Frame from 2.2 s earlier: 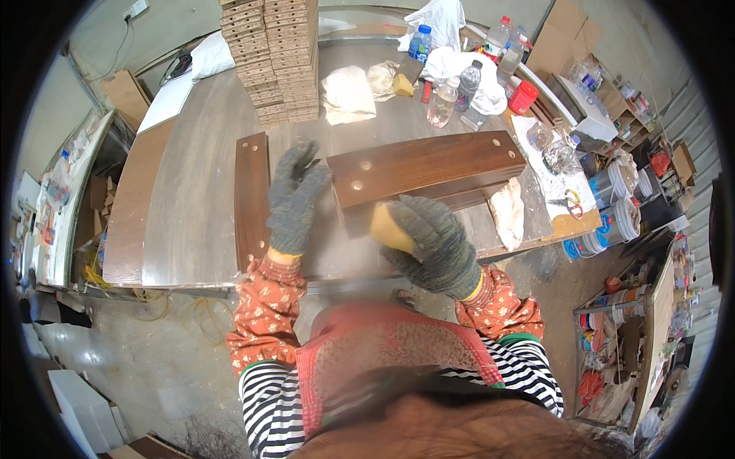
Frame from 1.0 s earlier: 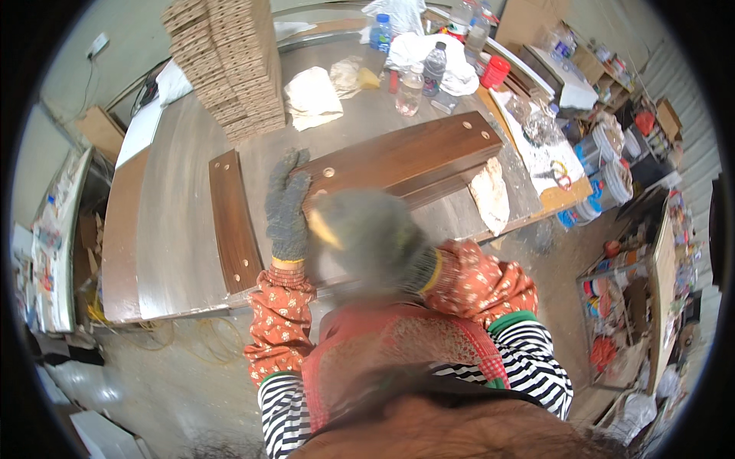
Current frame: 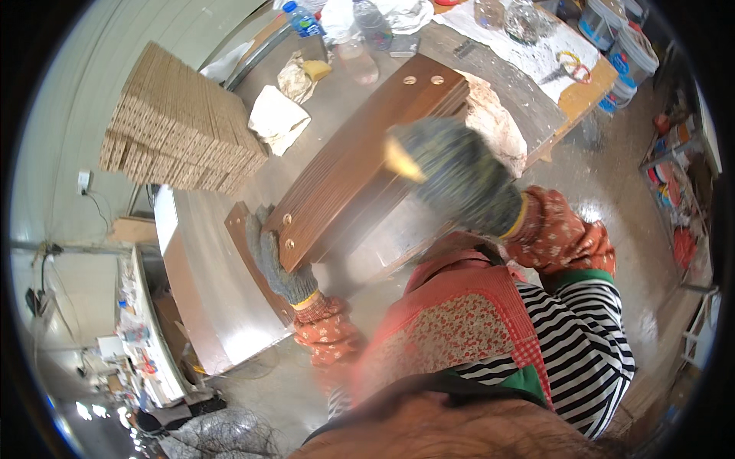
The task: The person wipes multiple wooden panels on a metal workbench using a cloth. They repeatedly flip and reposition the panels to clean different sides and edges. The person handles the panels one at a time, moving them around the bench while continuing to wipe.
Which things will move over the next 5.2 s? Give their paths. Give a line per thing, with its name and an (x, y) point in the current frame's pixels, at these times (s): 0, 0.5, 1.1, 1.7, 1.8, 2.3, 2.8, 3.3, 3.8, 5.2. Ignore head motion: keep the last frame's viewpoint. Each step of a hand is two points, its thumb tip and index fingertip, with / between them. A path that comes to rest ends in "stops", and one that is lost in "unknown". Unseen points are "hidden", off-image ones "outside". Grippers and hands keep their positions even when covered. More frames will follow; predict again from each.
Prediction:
yellow sandpaper piece: (402, 161) (440, 117) (483, 74) (520, 58) stops
stained peach cloth: (496, 124) (496, 124) (496, 124) (496, 124) (496, 124) (478, 75) (385, 137) (363, 130) (363, 148) (251, 300)
left hand: (278, 237)/(257, 221) (272, 235)/(250, 218) (263, 253)/(242, 236) (252, 271)/(242, 256) (259, 274)/(242, 261) (261, 309)/(240, 304) (369, 195)/(327, 184) (414, 153)/(386, 122) (406, 158)/(382, 143) (280, 296)/(260, 287)
right hand: (410, 172)/(394, 146) (448, 128)/(438, 104) (472, 102)/(467, 53) (511, 66)/(516, 52) (503, 68)/(508, 44) (486, 74)/(482, 59) (454, 143)/(393, 114) (385, 115)/(367, 113) (389, 114)/(365, 114) (387, 110)/(361, 119)

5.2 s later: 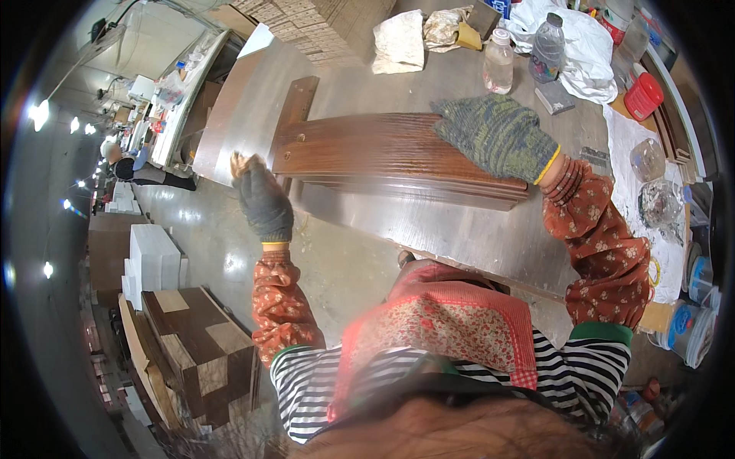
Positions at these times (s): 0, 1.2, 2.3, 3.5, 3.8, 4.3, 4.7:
stained peach cloth: (242, 165) (356, 129) (499, 152) (555, 146) (485, 89) (493, 85) (531, 71)
left hand: (265, 177)/(257, 160) (344, 143)/(361, 117) (345, 133)/(361, 122) (416, 175)/(437, 107) (410, 180)/(434, 112) (416, 163)/(429, 101) (376, 168)/(366, 136)
right hand: (464, 133)/(437, 118) (331, 163)/(340, 134) (495, 162)/(536, 147) (554, 155)/(567, 125) (504, 113)/(503, 86) (499, 106)/(499, 73) (513, 76)/(517, 49)

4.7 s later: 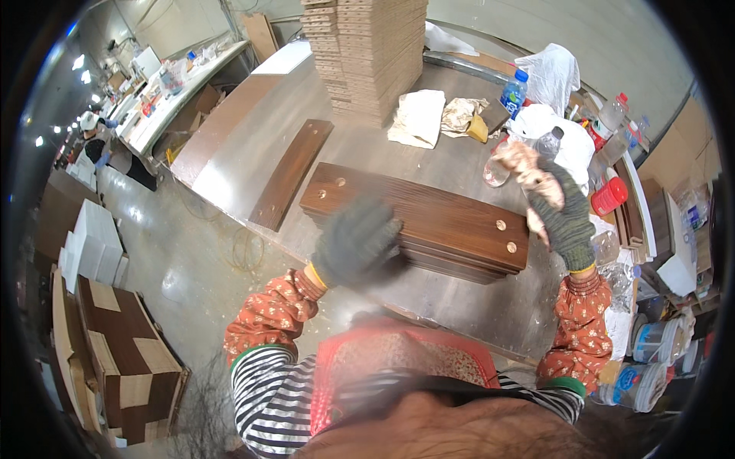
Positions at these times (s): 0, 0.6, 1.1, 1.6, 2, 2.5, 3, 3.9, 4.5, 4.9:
yellow sandpaper piece: (576, 306) (576, 306) (576, 306) (576, 306) (575, 298) (582, 289) (447, 219) (282, 226) (315, 196) (470, 240)
stained peach cloth: (531, 178) (340, 162) (374, 132) (463, 185) stops
left hand: (395, 250)/(402, 222) (421, 246)/(424, 231) (423, 257)/(432, 235) (406, 246)/(405, 223) (395, 237)/(397, 215) (393, 239)/(396, 217) (401, 276)/(402, 258) (425, 300)/(441, 276) (413, 303)/(424, 278) (402, 296)/(417, 272)
right hand: (531, 195)/(537, 170) (307, 170)/(313, 155) (354, 139)/(355, 135) (598, 217)/(608, 198) (575, 300)/(584, 295) (577, 292)/(584, 286) (461, 242)/(453, 205) (309, 245)/(287, 235) (331, 217)/(317, 197) (472, 255)/(474, 228)

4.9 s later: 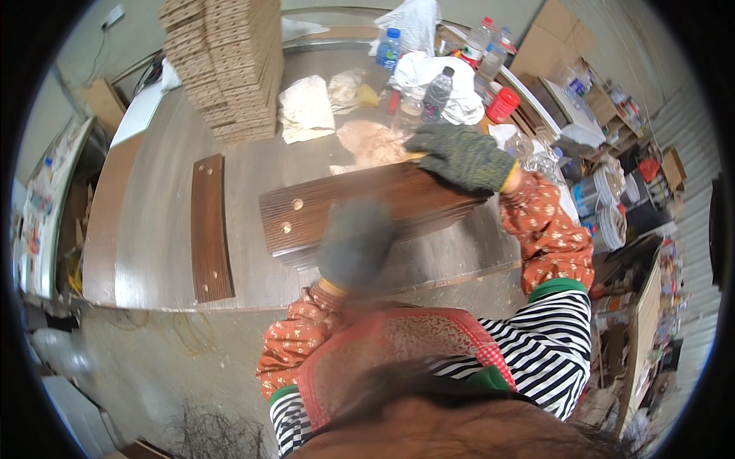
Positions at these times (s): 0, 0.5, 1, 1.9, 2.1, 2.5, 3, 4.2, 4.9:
yellow sandpaper piece: (413, 153) (476, 144) (492, 172) (453, 193) (337, 212) (428, 193) (507, 179) (507, 170) (507, 170)
stained peach cloth: (372, 145) (372, 145) (372, 145) (372, 145) (372, 145) (372, 145) (372, 145) (360, 157) (336, 197)
left hand: (377, 238)/(379, 210) (372, 229)/(364, 202) (360, 224)/(352, 198) (226, 246)/(231, 224) (212, 265)/(216, 239) (216, 264)/(217, 238) (376, 222)/(375, 196) (378, 238)/(377, 220) (321, 153)/(299, 142)
right hand: (420, 164)/(409, 144) (471, 150)/(468, 134) (479, 189)/(479, 169) (441, 214)/(440, 191) (342, 247)/(332, 222) (295, 244)/(294, 221) (495, 188)/(498, 171) (385, 154)/(374, 129) (441, 188)/(405, 133)

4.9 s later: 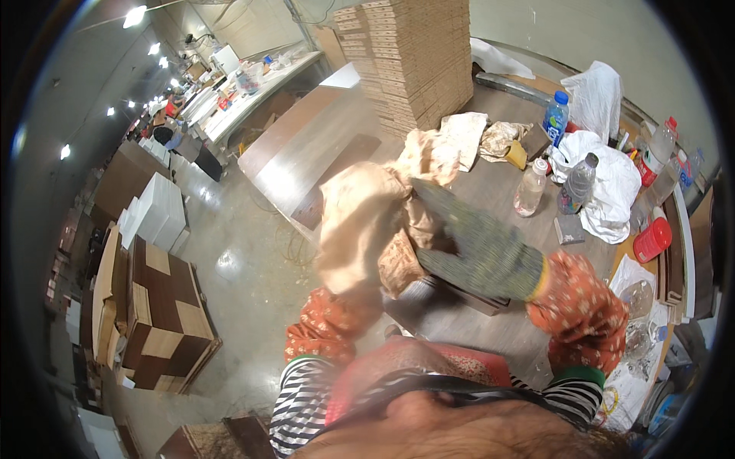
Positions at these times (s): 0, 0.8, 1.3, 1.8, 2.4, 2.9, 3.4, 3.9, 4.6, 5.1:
stained peach cloth: (377, 216) (342, 195) (332, 193) (461, 252) (420, 238) (432, 231) (544, 256) (539, 298) (535, 306) (535, 306)
left hand: (389, 178)/(382, 161) (339, 197)/(325, 182) (322, 205)/(315, 195) (437, 257)/(431, 231) (391, 247)/(390, 225) (413, 229)/(416, 200) (432, 245)/(448, 198) (415, 264)/(449, 205) (414, 268)/(456, 212) (419, 272)/(460, 215)
right hand: (421, 259)/(418, 191) (448, 286)/(459, 208) (452, 285)/(465, 211) (450, 280)/(464, 197) (449, 283)/(462, 200) (460, 254)/(477, 194) (536, 264)/(550, 242) (560, 300)/(572, 288) (592, 322)/(606, 307) (592, 320)/(616, 307)

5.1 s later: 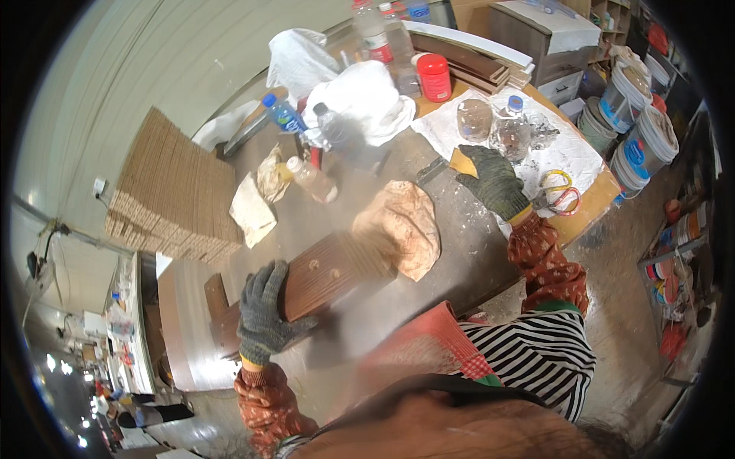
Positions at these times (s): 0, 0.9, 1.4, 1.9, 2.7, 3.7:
yellow sandpaper piece: (463, 163) (260, 358) (282, 326) (323, 300) (491, 182) (491, 182)
stained peach cloth: (401, 228) (401, 228) (401, 228) (401, 228) (401, 228) (244, 312)
left hand: (314, 323)/(283, 265) (237, 329)/(230, 308) (235, 323)/(228, 305) (257, 342)/(238, 320) (255, 341)/(243, 326) (266, 334)/(252, 319)
right hand: (461, 178)/(462, 147) (276, 363)/(255, 349) (305, 334)/(288, 317) (357, 303)/(334, 279) (429, 208)/(430, 167) (257, 342)/(242, 328)

